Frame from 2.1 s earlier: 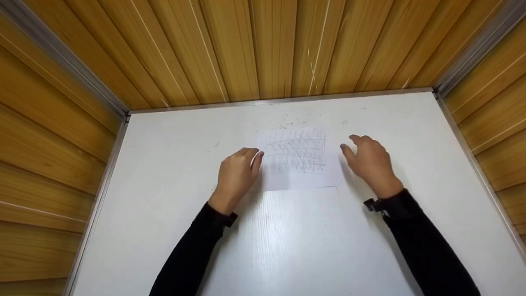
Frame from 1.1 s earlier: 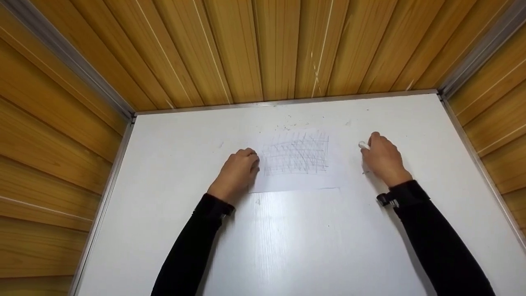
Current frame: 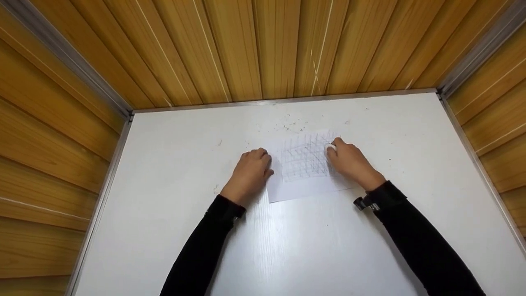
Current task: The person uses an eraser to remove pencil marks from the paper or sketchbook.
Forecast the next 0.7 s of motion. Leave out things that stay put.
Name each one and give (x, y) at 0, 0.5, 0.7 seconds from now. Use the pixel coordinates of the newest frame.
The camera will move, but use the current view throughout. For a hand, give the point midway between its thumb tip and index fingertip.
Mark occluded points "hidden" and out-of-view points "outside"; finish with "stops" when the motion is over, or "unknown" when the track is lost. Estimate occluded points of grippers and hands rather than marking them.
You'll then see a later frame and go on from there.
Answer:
small white eraser: (331, 146) (320, 148) (317, 149)
right hand: (335, 151) (322, 151) (319, 154)

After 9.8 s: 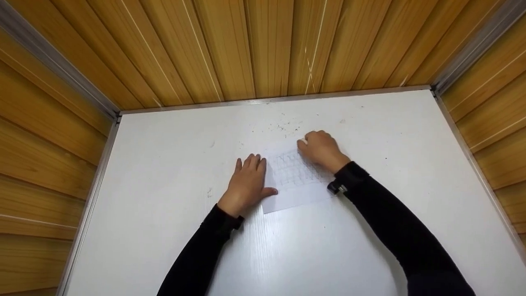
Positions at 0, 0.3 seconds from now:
small white eraser: (303, 141) (280, 146)
right hand: (307, 145) (286, 151)

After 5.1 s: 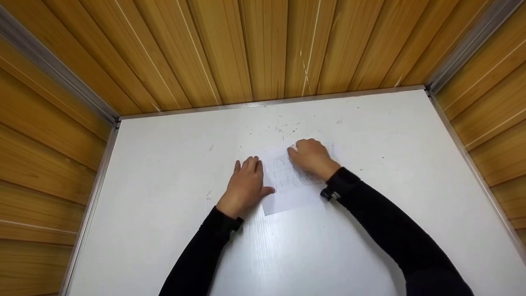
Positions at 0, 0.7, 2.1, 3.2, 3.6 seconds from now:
small white eraser: (293, 147) (334, 138) (337, 142) (322, 148) (316, 150)
right hand: (299, 153) (335, 145) (342, 149) unknown

